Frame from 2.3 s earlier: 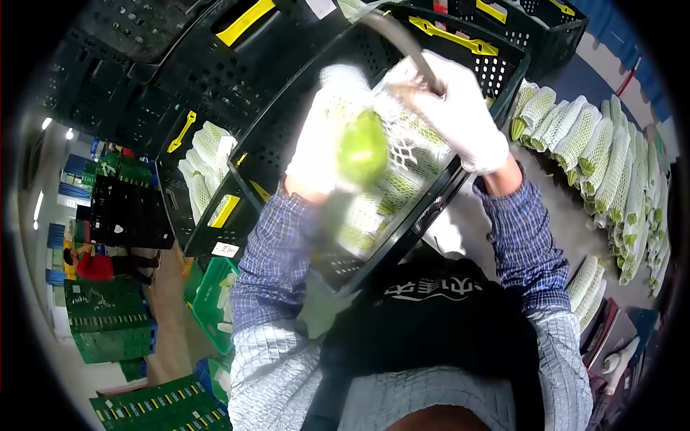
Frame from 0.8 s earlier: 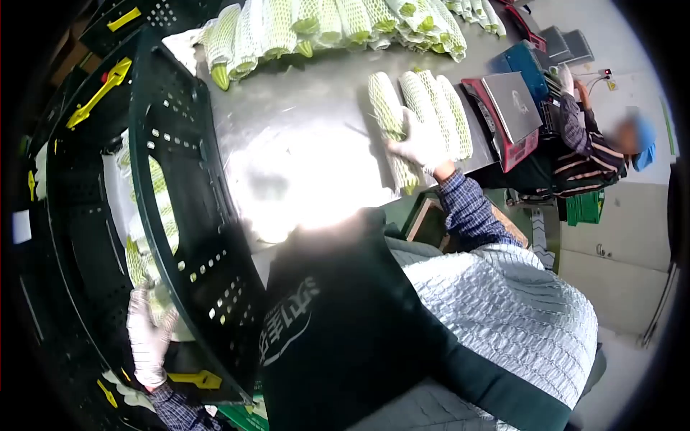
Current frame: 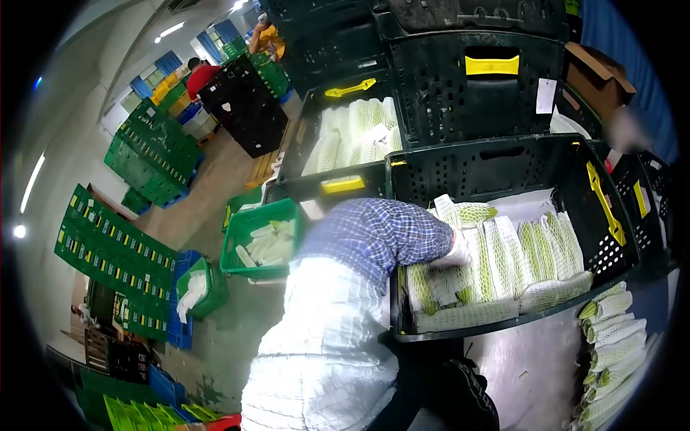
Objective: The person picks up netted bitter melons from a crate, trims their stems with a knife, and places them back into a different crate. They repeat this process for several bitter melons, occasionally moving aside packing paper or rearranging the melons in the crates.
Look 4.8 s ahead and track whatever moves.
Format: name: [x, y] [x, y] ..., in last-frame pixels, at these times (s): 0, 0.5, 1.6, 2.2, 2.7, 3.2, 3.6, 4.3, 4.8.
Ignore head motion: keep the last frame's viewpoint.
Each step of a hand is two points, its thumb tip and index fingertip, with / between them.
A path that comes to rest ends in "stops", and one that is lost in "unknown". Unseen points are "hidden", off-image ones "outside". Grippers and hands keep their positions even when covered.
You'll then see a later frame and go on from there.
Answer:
curved knife: hidden hidden [552, 317] [571, 301] [587, 263] [581, 223] [576, 219] [623, 234] [579, 267]
netted bitter melon: [448, 242] [453, 252] [572, 255] [472, 165] [251, 211] hidden hidden hidden hidden
netted bitter melon: hidden hidden hidden hidden [429, 261] [429, 261] [441, 274] [568, 197] [600, 253]
left hand: [442, 260]/[461, 257] [439, 255]/[464, 252] [556, 285]/[557, 252] [485, 177]/[508, 141] [237, 196]/[240, 198] [422, 204]/[436, 184] [428, 250]/[441, 254] [529, 247]/[538, 193] [529, 289]/[546, 240]
right hand: [513, 374]/[530, 367] [519, 415]/[535, 408] [577, 298]/[607, 278] [577, 272]/[584, 262] [580, 259]/[584, 247] [580, 229]/[581, 210] [579, 235]/[580, 215] [604, 234]/[619, 210] [584, 257]/[618, 224]

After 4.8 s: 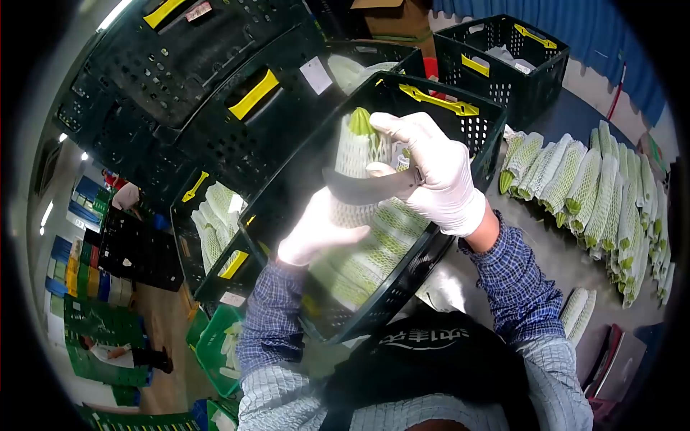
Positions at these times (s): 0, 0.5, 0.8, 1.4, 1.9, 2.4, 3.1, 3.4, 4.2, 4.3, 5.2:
curved knife: [375, 186] [350, 221] [307, 283] [406, 232] [313, 294] [320, 309] [326, 311] [360, 318] [345, 199] [373, 185] [406, 137]
netted bitter melon: [357, 167] [337, 162] [367, 179] [334, 169] [372, 203] [337, 230] [332, 227] [287, 196] [331, 184] [324, 186] [319, 216]
left hand: [372, 233]/[365, 185] [356, 209]/[353, 171] [368, 229]/[356, 189] [340, 200]/[322, 169] [361, 215]/[345, 183] [349, 195]/[331, 175] [331, 202]/[326, 168] [321, 182]/[323, 159] [296, 176]/[333, 166] [299, 175]/[330, 163] [303, 181]/[340, 178]
right hand: [381, 173]/[376, 124] [381, 222]/[371, 175] [338, 259]/[313, 226] [369, 221]/[394, 169] [348, 268]/[332, 237] [335, 276]/[310, 259] [343, 276]/[336, 261] [378, 250]/[355, 240] [380, 171]/[366, 131] [400, 155]/[383, 117] [391, 182]/[384, 172]

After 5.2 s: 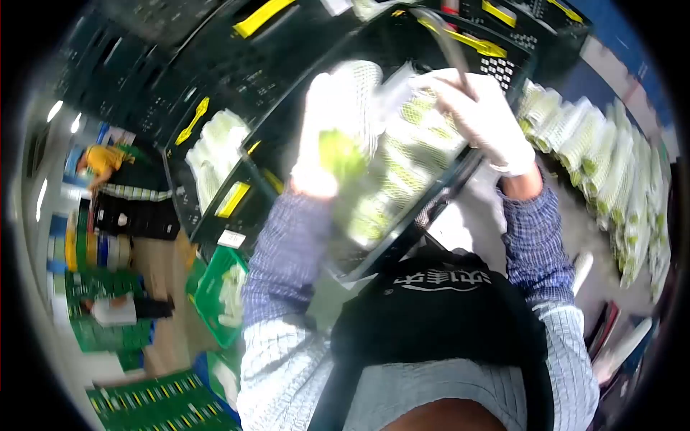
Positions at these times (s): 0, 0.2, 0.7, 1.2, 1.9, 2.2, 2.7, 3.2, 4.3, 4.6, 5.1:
curved knife: [450, 48] hidden hidden hidden [541, 245] [538, 233] [535, 230] [536, 224] [357, 31] [374, 83] [393, 31]
netted bitter melon: [348, 121] [499, 82] [608, 251] [574, 277] [623, 360] stops
netted bitter melon: hidden hidden hidden hidden [347, 136] [347, 135] [355, 136] [339, 131] [368, 101] [360, 101] [334, 106]
left hand: [323, 90]/[365, 91] [392, 92]/[414, 92] [436, 123]/[432, 102] [407, 107]/[400, 98] [344, 154]/[333, 146] [349, 151]/[333, 142] [364, 137]/[366, 118] [350, 125]/[347, 105] [321, 44]/[364, 36] [342, 73]/[365, 60] [357, 106]/[345, 77]
right hand: [431, 93]/[420, 84] [436, 139]/[422, 102] [582, 267]/[597, 255] [557, 292]/[568, 299] [538, 266]/[540, 252] [532, 255]/[534, 242] [534, 254]/[535, 243] [531, 247]/[532, 234] [362, 83]/[370, 80] [388, 129]/[365, 69] [394, 72]/[394, 64]

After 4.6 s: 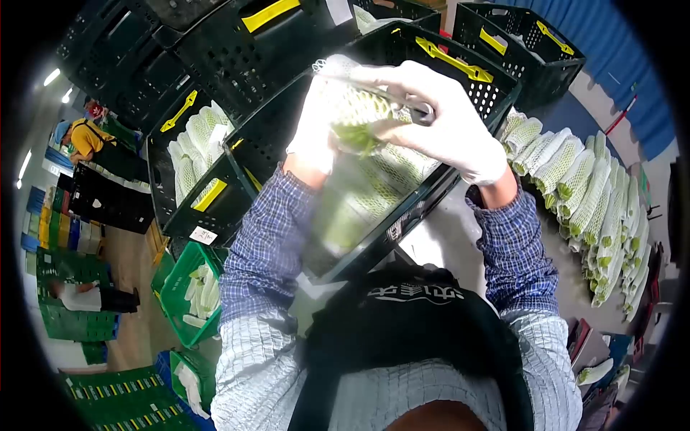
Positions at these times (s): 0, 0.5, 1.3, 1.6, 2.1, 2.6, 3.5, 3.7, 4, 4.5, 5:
curved knife: [372, 92] [394, 47] [361, 110] [479, 43] [404, 116] [302, 213] [315, 259] [345, 245] [411, 94] [428, 114] [444, 135]
netted bitter melon: [354, 108] [328, 110] [358, 105] [350, 121] [341, 53] [346, 50] [383, 106] [293, 58] [300, 102] [359, 124] [398, 160]
left hand: [339, 80]/[362, 71] [350, 113]/[343, 84] [322, 89]/[356, 84] [315, 91]/[353, 90] [376, 118]/[345, 74] [335, 113]/[339, 80] [336, 93]/[304, 58] [312, 86]/[305, 55] [279, 94]/[332, 70] [370, 89]/[291, 33] [386, 82]/[363, 70]
right hand: [378, 136]/[365, 78] [389, 85]/[389, 78] [418, 90]/[397, 60] [496, 63]/[494, 40] [402, 85]/[419, 13] [346, 139]/[338, 109] [356, 196]/[330, 171] [385, 160]/[370, 120] [378, 135]/[377, 104] [442, 159]/[429, 126] [453, 165]/[437, 135]

